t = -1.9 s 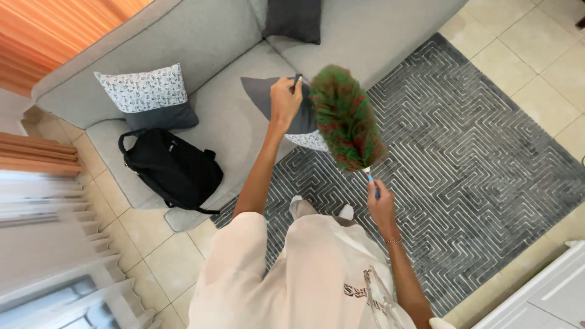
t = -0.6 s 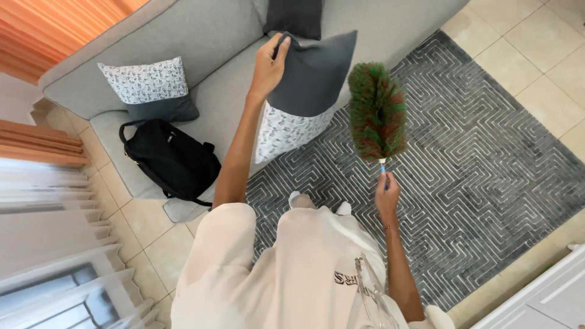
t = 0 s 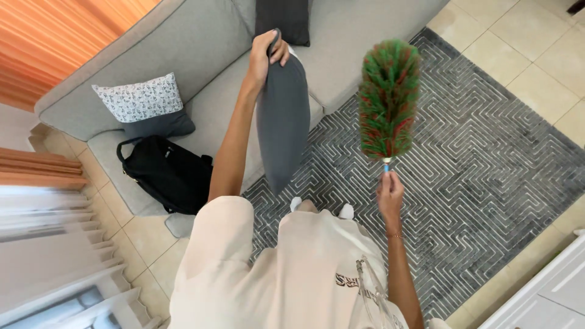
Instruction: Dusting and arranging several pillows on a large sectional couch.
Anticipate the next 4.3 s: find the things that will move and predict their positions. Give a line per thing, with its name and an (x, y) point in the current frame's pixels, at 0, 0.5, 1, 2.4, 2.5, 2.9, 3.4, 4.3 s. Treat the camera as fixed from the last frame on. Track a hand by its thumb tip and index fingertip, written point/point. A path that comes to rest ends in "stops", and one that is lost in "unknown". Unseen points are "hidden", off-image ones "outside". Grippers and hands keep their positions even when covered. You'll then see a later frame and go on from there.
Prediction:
green and red feather duster: (389, 104) (366, 100) (358, 109) (336, 96) (337, 91) (350, 90) (323, 100) (312, 122)
gray and white patterned pillow: (283, 114) (310, 110) (295, 123) (275, 107) (275, 110) (272, 111) (268, 103) (266, 107)
left hand: (274, 31)/(273, 51) (311, 55)/(303, 72) (284, 71)/(275, 86) (237, 52)/(235, 70) (238, 53)/(235, 71) (227, 49)/(223, 68) (212, 50)/(217, 70) (227, 44)/(233, 62)
right hand: (386, 173)/(380, 181) (367, 167)/(362, 174) (366, 163)/(363, 169) (341, 160)/(338, 167) (347, 156)/(344, 163) (355, 151)/(350, 159) (332, 161)/(329, 170) (329, 181)/(328, 190)

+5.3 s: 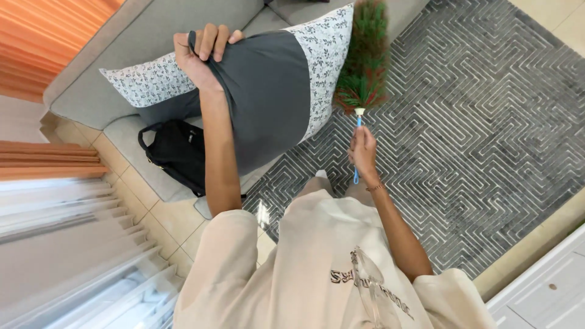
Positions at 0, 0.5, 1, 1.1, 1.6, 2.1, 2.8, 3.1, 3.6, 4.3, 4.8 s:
green and red feather duster: (364, 62) (314, 118) (320, 96) (324, 98) (344, 89) (357, 74) (359, 90) (354, 94) (331, 118) (346, 94) (342, 84)
gray and white patterned pillow: (274, 91) (261, 95) (268, 93) (266, 86) (274, 92) (300, 104) (297, 90) (292, 85) (278, 90) (250, 118) (252, 97)
left hand: (189, 34)/(195, 61) (185, 43)/(197, 63) (226, 35)/(237, 45) (231, 30)/(239, 40) (267, 35)/(271, 44) (287, 48)/(291, 55) (255, 38)/(274, 35) (233, 40)/(250, 25) (202, 59)/(222, 46) (199, 83)/(216, 83) (214, 55)/(225, 57)
right hand: (359, 129)/(354, 140) (330, 155)/(327, 163) (348, 159)/(349, 167) (355, 161)/(355, 169) (372, 155)/(371, 162) (380, 142)/(377, 151) (367, 144)/(364, 153) (364, 146)/(360, 154) (353, 150)/(351, 157) (365, 133)/(362, 139) (364, 119)/(360, 126)

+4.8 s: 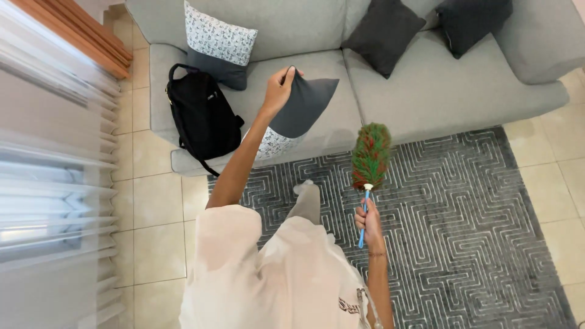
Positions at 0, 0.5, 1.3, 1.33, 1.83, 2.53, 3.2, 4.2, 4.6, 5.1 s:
green and red feather duster: (371, 158) (361, 117) (394, 124) (394, 125) (386, 123) (367, 158) hidden (405, 104) (455, 122) (454, 104)
gray and white patterned pillow: (292, 115) (315, 85) (302, 40) (301, 39) (305, 36) stops
dark charcoal pillow: (384, 33) (384, 33) (384, 33) (384, 33) (384, 33) (388, 46) (397, 34) (375, 89) (394, 103) (422, 83)
left hand: (292, 67)/(299, 74) (312, 37)/(316, 45) (292, 1)/(293, 8) (290, 0)/(291, 7) (309, 13)/(305, 0) (358, 73)/(348, 60) (375, 57)/(371, 51) (368, 96)/(360, 97) (396, 105)/(387, 99) (420, 91)/(418, 89)
right hand: (369, 198)/(363, 201) (360, 150)/(355, 154) (384, 148)/(378, 149) (384, 149)/(378, 150) (378, 147)/(371, 149) (354, 180)/(346, 181) unknown

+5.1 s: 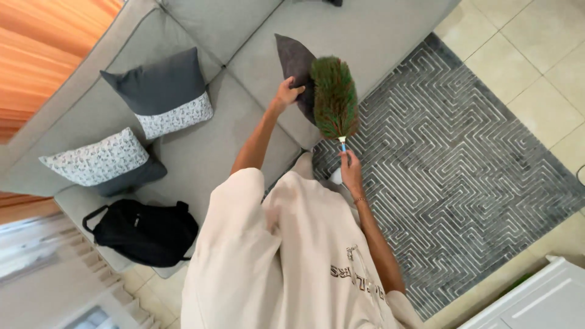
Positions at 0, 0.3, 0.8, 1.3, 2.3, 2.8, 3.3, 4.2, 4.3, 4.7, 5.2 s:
green and red feather duster: (335, 101) (315, 111) (277, 118) (274, 111) (289, 116) (294, 120) (316, 135) (306, 121) (311, 124) (319, 130) (284, 104)
dark charcoal pillow: (301, 78) (314, 107) (281, 114) (273, 117) (275, 131) (277, 133) (281, 132) stops
left hand: (304, 88)/(301, 85) (295, 101)/(296, 99) (261, 122)/(259, 123) (265, 145)/(263, 141) (259, 163)/(254, 142) (254, 166)/(261, 144) (259, 166)/(267, 143) (261, 161)/(270, 143) (261, 162)/(271, 143) (267, 162)/(273, 143) (266, 157)/(273, 139)
right hand: (342, 153)/(338, 156) (329, 153)/(329, 154) (298, 158)/(298, 157) (287, 148)/(288, 149) (303, 154)/(303, 148) (307, 158)/(307, 152) (317, 170)/(319, 164) (309, 149)/(309, 145) (316, 154)/(316, 149) (318, 161)/(319, 156) (300, 145)/(300, 134)

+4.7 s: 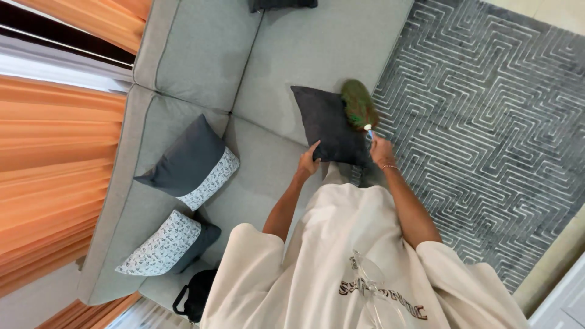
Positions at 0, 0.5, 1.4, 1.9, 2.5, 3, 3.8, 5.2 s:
green and red feather duster: (360, 106) (316, 96) (336, 119) (354, 124) (352, 135) (354, 142) (339, 142) (344, 156)
dark charcoal pillow: (332, 125) (328, 124) (312, 134) (314, 133) (312, 131) (311, 125) (306, 122) (299, 118)
left hand: (319, 159)/(319, 139) (317, 155)/(317, 134) (287, 149)/(286, 135) (284, 156)/(285, 140) (285, 158)/(286, 143) (296, 146)/(295, 131) (305, 135)/(304, 119) (272, 120)/(269, 109)
right hand: (372, 138)/(370, 132) (348, 131)/(344, 120) (348, 155)/(347, 146) (354, 158)/(355, 153) (353, 162)/(354, 158) (359, 174)/(358, 167) (347, 193)/(348, 181) (352, 197)/(353, 188)

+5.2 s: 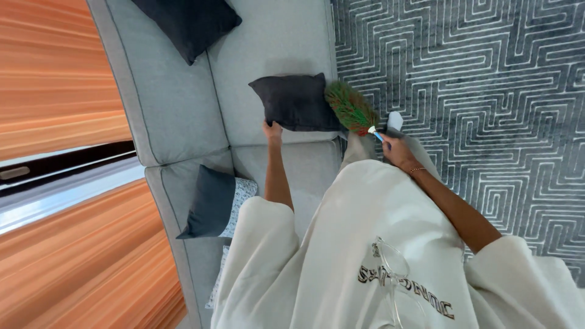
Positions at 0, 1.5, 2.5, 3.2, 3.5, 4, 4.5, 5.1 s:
green and red feather duster: (352, 109) (354, 101) (364, 97) (324, 75) (334, 88) (321, 83) (310, 87) (302, 81)
dark charcoal pillow: (296, 102) (295, 94) (300, 93) (295, 89) (294, 92) (296, 93) (298, 92) (307, 88)
left hand: (274, 117)/(267, 111) (290, 104)/(283, 93) (297, 111)/(287, 99) (296, 107)/(286, 95) (296, 105)/(287, 95) (292, 99)/(289, 94) (295, 103)/(292, 97) (302, 115)/(299, 110)
right hand: (382, 142)/(378, 133) (385, 132)/(380, 121) (383, 122)/(378, 116) (367, 115)/(362, 105) (365, 118)/(362, 111) (360, 120)/(356, 112) (357, 114)/(351, 106) (348, 97)/(340, 90)

